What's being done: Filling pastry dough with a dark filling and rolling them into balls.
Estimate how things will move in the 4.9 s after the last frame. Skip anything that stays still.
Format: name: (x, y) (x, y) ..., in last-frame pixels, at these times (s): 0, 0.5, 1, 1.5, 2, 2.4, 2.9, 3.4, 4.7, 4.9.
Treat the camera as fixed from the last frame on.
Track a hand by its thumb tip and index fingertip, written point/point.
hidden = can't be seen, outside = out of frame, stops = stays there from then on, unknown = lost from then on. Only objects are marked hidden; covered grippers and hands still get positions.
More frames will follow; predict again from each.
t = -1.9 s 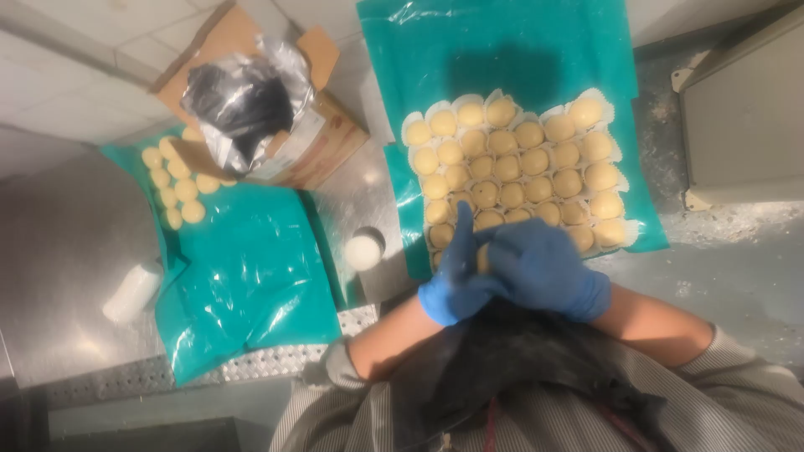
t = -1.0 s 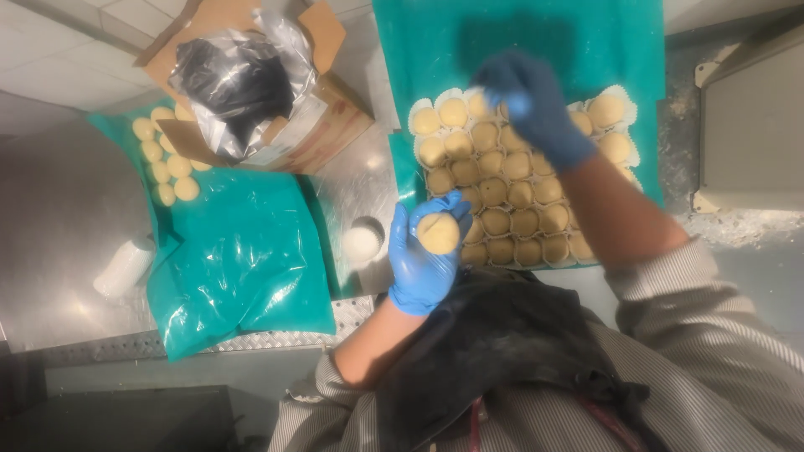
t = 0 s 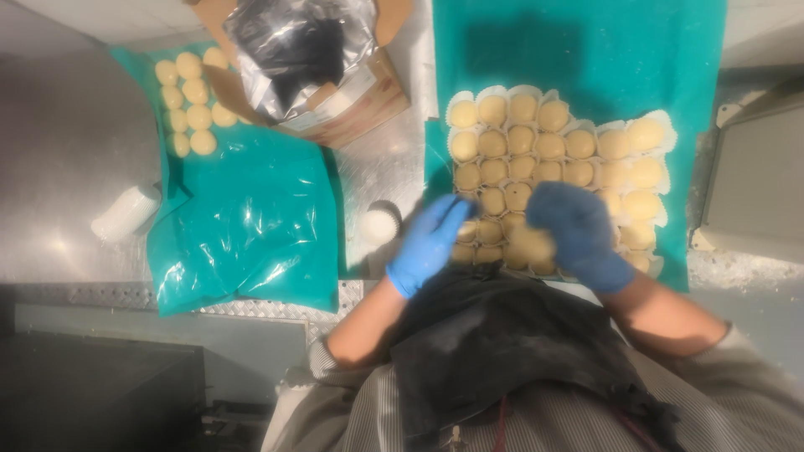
pale yellow dough ball: (530, 242) (564, 226) (529, 232) (535, 221) (553, 197) (524, 202) (580, 93) (587, 86) stops
pale yellow dough ball: (202, 142) (202, 142) (202, 142) (202, 142) (202, 142) (202, 142) (202, 142) (202, 142) (202, 127) (192, 122)
white paper baking cup: hidden (381, 218) (440, 186) (496, 220) (531, 200) (529, 188) (577, 83) (590, 68) stops
left hand: (474, 204)/(479, 197) (386, 235)/(379, 238) (431, 213)/(434, 211) (498, 209)/(519, 190) (547, 213)/(560, 187) (499, 179)/(527, 185) (470, 192)/(474, 170) (527, 131)/(516, 81) (212, 114)/(210, 121) (204, 118)/(204, 119)
right hand: (533, 206)/(530, 221) (549, 228)/(558, 209) (522, 200)/(498, 214) (522, 220)/(523, 213) (553, 199)/(566, 167) (526, 207)/(549, 154) (593, 88)/(597, 67) (578, 99)/(603, 62) (633, 233)/(637, 229) (606, 235)/(611, 225)

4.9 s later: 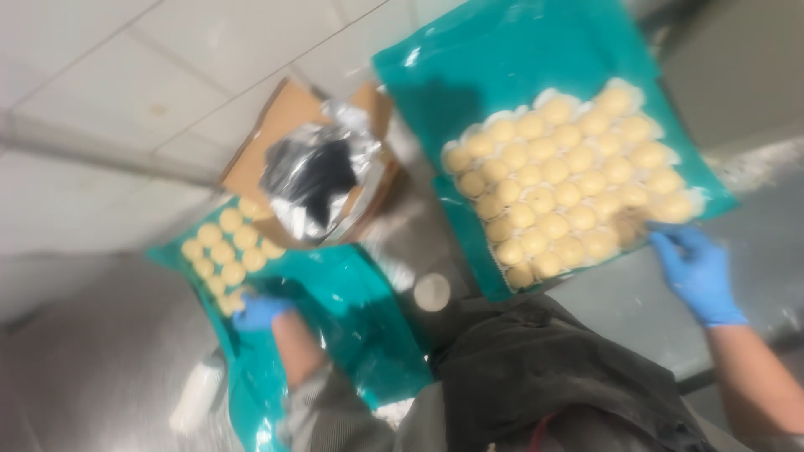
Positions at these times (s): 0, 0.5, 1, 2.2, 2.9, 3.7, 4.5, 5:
pale yellow dough ball: (239, 301) (524, 281) (615, 259) (628, 247) (650, 264) (618, 281) (530, 329) (367, 373)
left hand: (244, 291)/(245, 292) (512, 286)/(510, 258) (583, 268)/(577, 237) (601, 256)/(597, 242) (625, 274)/(606, 248) (594, 284)/(582, 271) (513, 331)/(505, 314) (362, 351)/(370, 321)
right hand: (654, 239)/(652, 228) (513, 254)/(503, 247) (588, 260)/(587, 246) (603, 250)/(600, 239) (609, 271)/(602, 248) (600, 279)/(590, 259) (526, 345)/(505, 298) (352, 239)/(354, 228)

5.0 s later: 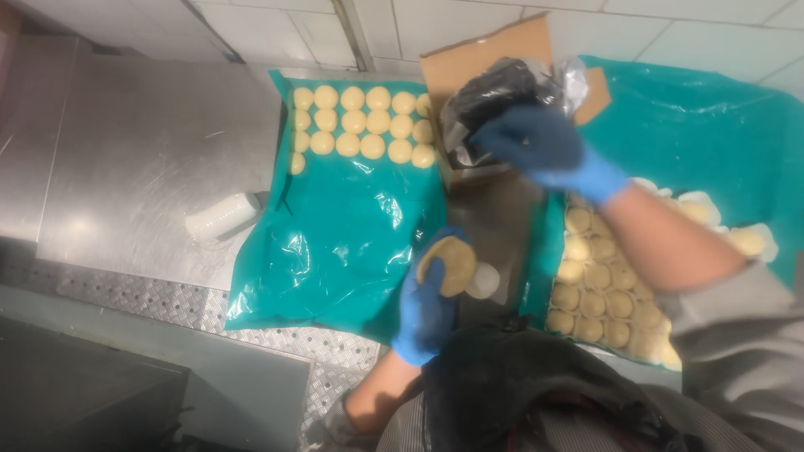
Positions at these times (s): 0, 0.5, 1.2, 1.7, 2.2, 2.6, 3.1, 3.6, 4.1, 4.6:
pale yellow dough ball: (447, 266) (416, 262) (466, 178) (473, 139) (475, 139) (480, 180) (610, 252) (656, 276) (663, 304) (674, 313)
left hand: (434, 251)/(453, 233) (415, 250)/(406, 247) (481, 186)/(467, 159) (451, 134)/(476, 115) (491, 136)/(460, 115) (493, 183)/(488, 159) (616, 247)/(626, 221) (687, 283)/(681, 269) (672, 318)/(693, 305) (681, 318)/(696, 307)
right hand: (486, 155)/(488, 148) (491, 143)/(483, 140) (512, 109)/(492, 101) (493, 147)/(502, 156) (495, 96)/(474, 89) (512, 126)/(498, 118) (644, 252)/(640, 246) (691, 298)/(681, 288) (692, 314)/(692, 306) (700, 315)/(699, 309)

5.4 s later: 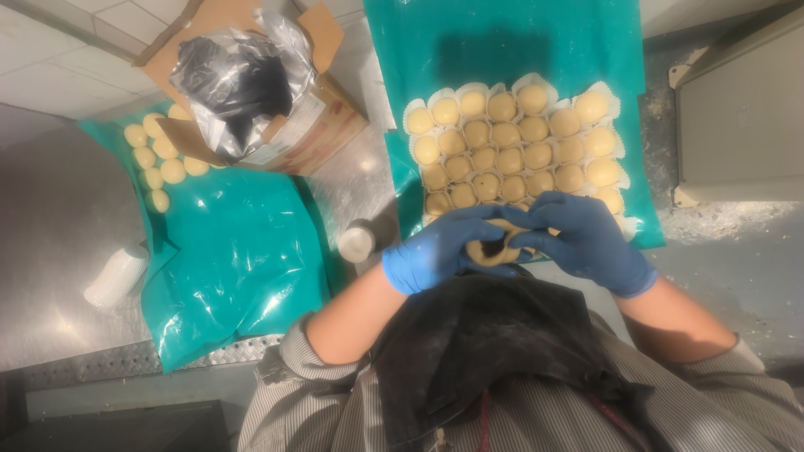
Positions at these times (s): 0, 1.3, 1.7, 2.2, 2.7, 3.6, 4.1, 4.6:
pale yellow dough ball: (492, 245) (500, 246) (502, 228) (506, 252) (498, 261) (480, 266) (491, 244) (486, 252)
left hand: (496, 223)/(512, 214) (499, 240)/(520, 226) (498, 225)/(516, 203) (509, 246)/(526, 236) (487, 237)/(525, 204) (431, 177)/(532, 166) (455, 191)/(541, 179) (446, 200)/(539, 185)
right hand: (514, 246)/(520, 228) (514, 262)/(525, 250) (515, 230)/(523, 224) (508, 265)/(510, 243) (505, 283)/(510, 253) (480, 279)/(492, 268) (489, 267)/(503, 249) (484, 273)/(506, 251)

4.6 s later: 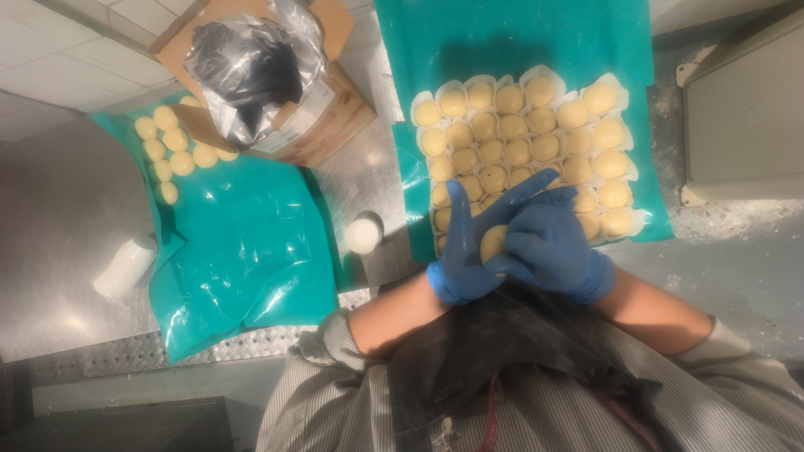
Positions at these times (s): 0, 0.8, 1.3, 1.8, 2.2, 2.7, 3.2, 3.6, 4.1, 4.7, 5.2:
pale yellow dough ball: (495, 245) (484, 232) (422, 257) (400, 251) (478, 209) (558, 238) (561, 236) (538, 210) (481, 199) (492, 191) (569, 64)
white paper baking cup: hidden hidden hidden hidden hidden (366, 239) (360, 238) (400, 196) (448, 200) (495, 183) (559, 57)
left hand: (456, 191)/(550, 177) (417, 194)/(493, 167) (340, 241)/(394, 212) (303, 248)/(355, 207) (360, 225)/(360, 194) (350, 237)/(347, 245) (343, 241)/(342, 221) (393, 197)/(385, 193) (476, 195)/(485, 184) (497, 192)/(498, 157) (438, 216)/(447, 194)
right hand: (493, 265)/(514, 244) (467, 241)/(491, 231) (366, 90)/(368, 85) (321, 180)/(322, 178) (470, 217)/(453, 202) (547, 239)/(543, 207) (558, 237)/(571, 217) (542, 217)/(537, 184) (487, 208)/(492, 176) (505, 193)/(522, 153) (598, 52)/(603, 37)

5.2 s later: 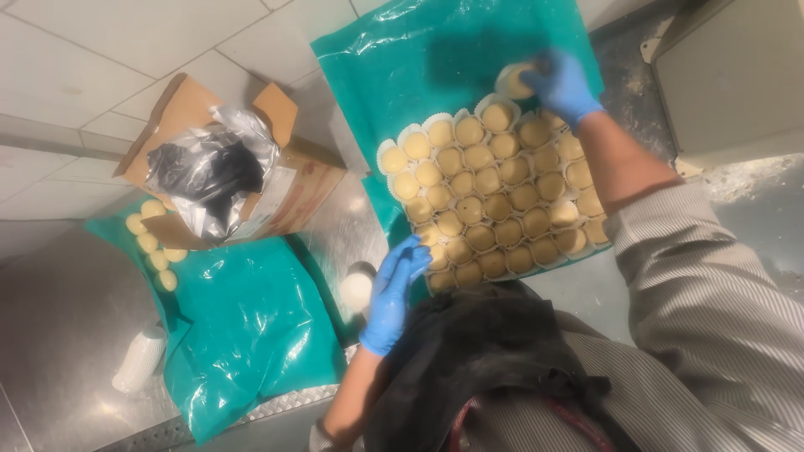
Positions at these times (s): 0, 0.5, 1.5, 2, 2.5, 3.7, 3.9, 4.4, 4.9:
pale yellow dough ball: (519, 83) (525, 86) (536, 93) stops
pale yellow dough ball: (167, 279) (167, 279) (167, 279) (144, 248) (139, 257) (419, 239) (444, 236) (467, 229) (472, 236)
white paper baking cup: (509, 78) (517, 78) (533, 78) stops
left hand: (408, 261)/(415, 236) (388, 257)/(399, 239) (200, 251)/(196, 248) (155, 242)/(158, 247) (168, 251)/(148, 256) (431, 246)/(424, 219) (438, 240)/(440, 219) (453, 235)/(454, 210) (458, 248)/(452, 218)
right hand: (533, 76)/(535, 62) (504, 114)/(507, 88) (572, 195)/(573, 183) (607, 219)/(606, 206) (576, 231)/(580, 217) (439, 220)/(443, 220) (446, 247)/(446, 188) (461, 233)/(461, 216) (476, 224)/(475, 217)

